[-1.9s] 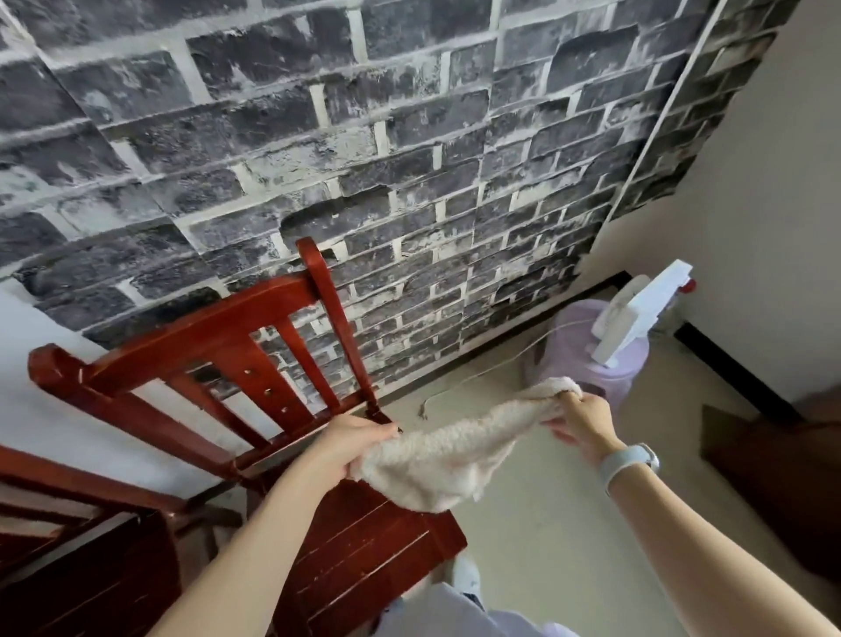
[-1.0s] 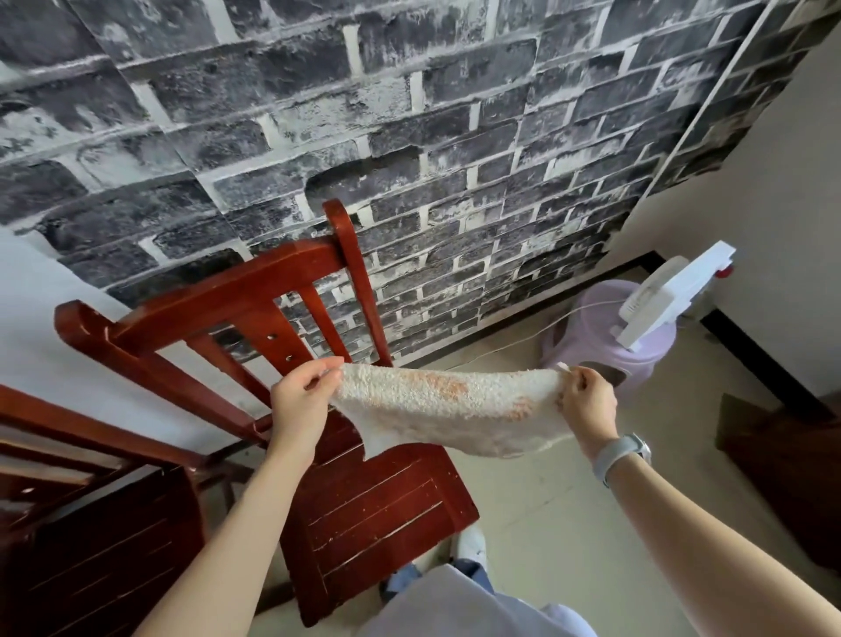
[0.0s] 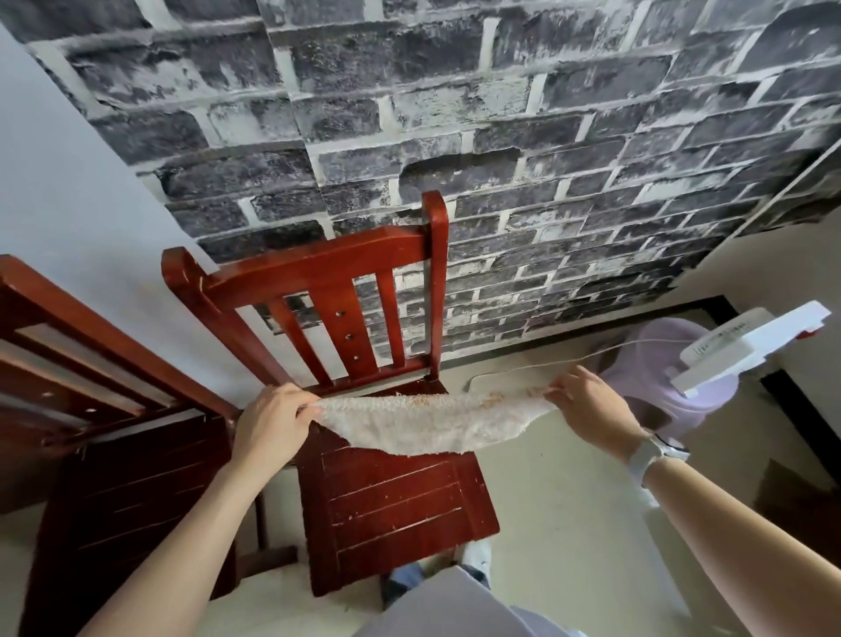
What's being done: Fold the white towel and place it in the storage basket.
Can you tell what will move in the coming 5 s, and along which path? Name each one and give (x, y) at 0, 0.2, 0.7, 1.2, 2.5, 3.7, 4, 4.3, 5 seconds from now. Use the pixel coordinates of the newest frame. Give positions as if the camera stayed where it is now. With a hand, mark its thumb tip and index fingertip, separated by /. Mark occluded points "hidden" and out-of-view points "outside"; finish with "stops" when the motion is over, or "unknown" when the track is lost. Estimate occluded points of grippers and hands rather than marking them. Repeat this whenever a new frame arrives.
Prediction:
white towel with orange leaf pattern: (431, 422) (403, 422) (369, 406) (391, 485) (388, 479) (388, 489) (386, 489) (393, 500) (430, 478)
left hand: (313, 398)/(317, 394) (292, 382)/(296, 376) (278, 460)/(278, 450) (318, 576)/(324, 577) (336, 432)/(336, 435) (323, 443)/(325, 441) (321, 447)/(321, 444) (313, 465)/(319, 461) (254, 437)/(269, 427)
right hand: (543, 387)/(545, 386) (513, 370)/(514, 371) (474, 408)/(473, 407) (488, 559)/(479, 558) (437, 418)/(434, 421) (442, 415)/(445, 419) (458, 424)/(458, 427) (480, 441)/(477, 440) (596, 377)/(593, 373)

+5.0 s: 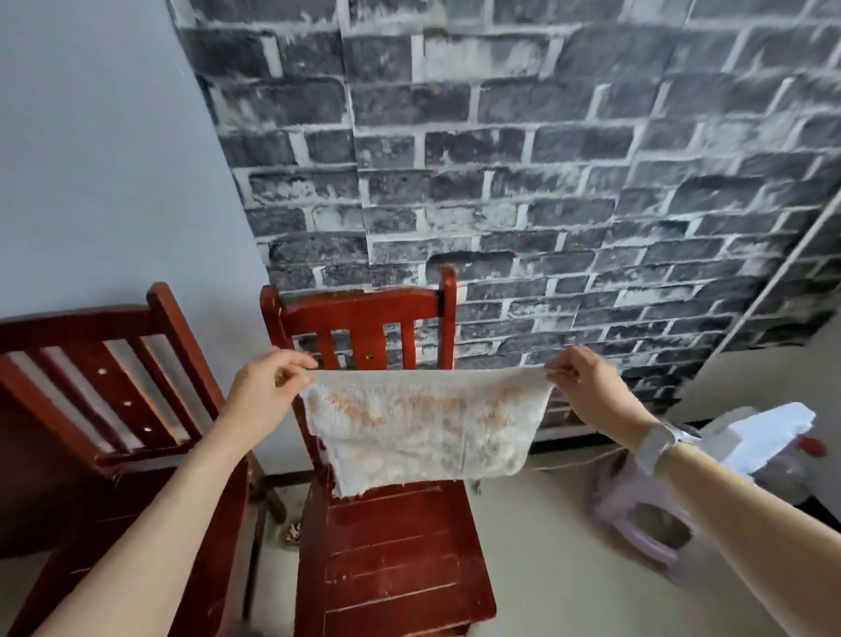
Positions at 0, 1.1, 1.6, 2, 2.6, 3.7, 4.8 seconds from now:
white towel with orange leaf pattern: (424, 426) (470, 395) (458, 397) (448, 398) (456, 387) (375, 394) (390, 517)
left hand: (309, 371)/(321, 364) (319, 309)/(340, 312) (310, 317)/(336, 317) (307, 306)/(330, 295) (310, 312)/(337, 305) (284, 397)/(290, 395) (320, 531)/(327, 525)
right hand: (551, 367)/(550, 365) (605, 305)/(593, 303) (595, 317)/(574, 313) (593, 322)/(562, 326) (598, 311)/(585, 288) (472, 382)/(468, 382) (463, 513)/(462, 513)

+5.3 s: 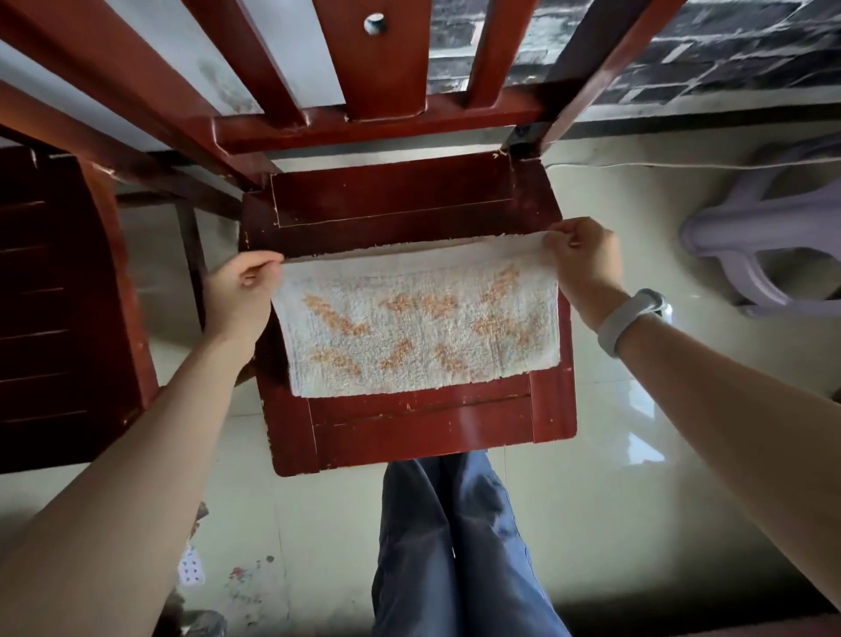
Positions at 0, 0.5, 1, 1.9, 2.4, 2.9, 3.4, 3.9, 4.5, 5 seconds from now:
white towel with orange leaf pattern: (420, 317) (421, 310) (420, 311) (411, 305) (420, 305) (414, 306) (398, 309) (346, 320) (337, 324) (339, 323)
left hand: (273, 264)/(280, 250) (278, 249)/(287, 244) (305, 243)/(316, 236) (311, 243)/(313, 218) (336, 286)/(304, 242) (399, 348)/(383, 303) (360, 328)/(370, 315) (347, 342)/(347, 347) (309, 350)/(308, 349) (283, 357)/(288, 363)
right hand: (554, 231)/(547, 224) (551, 229)/(542, 223) (421, 226)/(413, 229) (419, 234)/(409, 218) (527, 236)/(537, 198) (541, 285)/(544, 293) (480, 273)/(483, 280) (341, 257)/(335, 224) (298, 256)/(298, 252) (266, 255)/(262, 238)

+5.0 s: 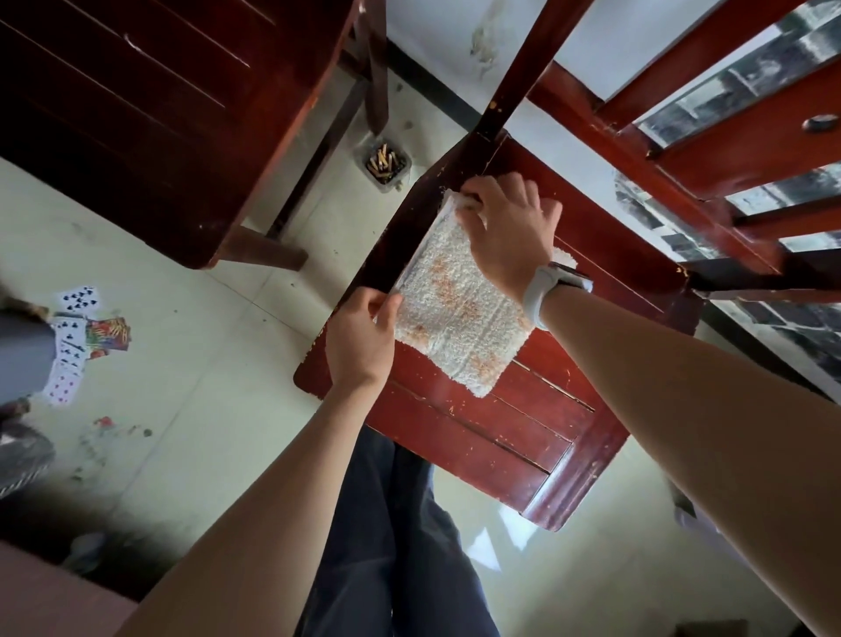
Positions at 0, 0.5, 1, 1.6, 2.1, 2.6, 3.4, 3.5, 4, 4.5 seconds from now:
white towel with orange leaf pattern: (467, 299) (470, 287) (482, 288) (490, 303) (519, 309) (576, 404) outside outside outside outside
left hand: (396, 288)/(386, 295) (400, 287)/(384, 293) (453, 279)/(454, 224) (472, 223)/(462, 216) (499, 247)/(489, 266) (563, 347)/(581, 282) unknown
right hand: (465, 197)/(466, 179) (462, 287)/(463, 242) (470, 336)/(485, 296) (542, 335)/(549, 344) (569, 335)/(558, 357) (678, 447)/(661, 442) unknown

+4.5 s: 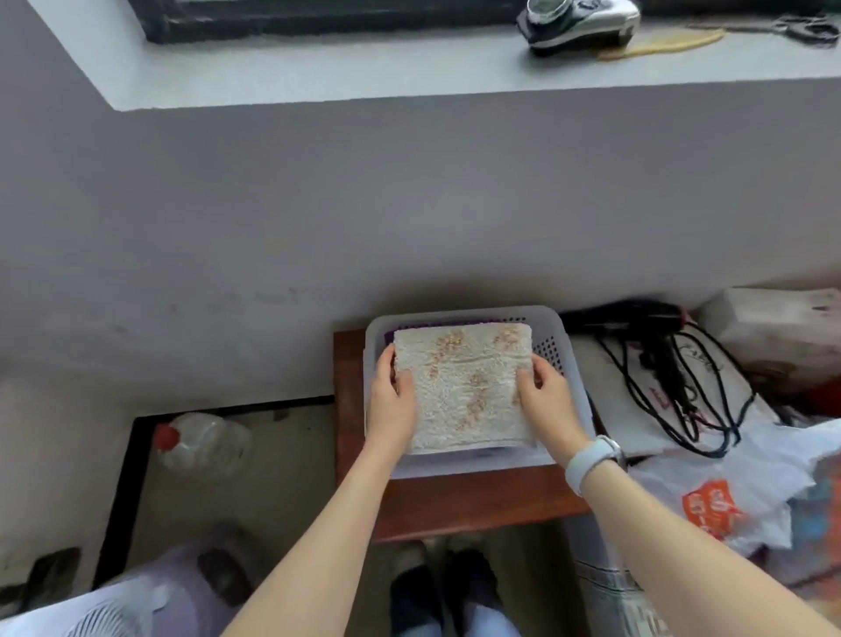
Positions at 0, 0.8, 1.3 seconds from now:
white towel with orange leaf pattern: (464, 386) (451, 400) (451, 400)
left hand: (405, 366)/(393, 340) (437, 370)/(423, 338) (434, 333)/(427, 302)
right hand: (521, 364)/(507, 356) (457, 375)/(454, 340) (471, 333)/(462, 316)

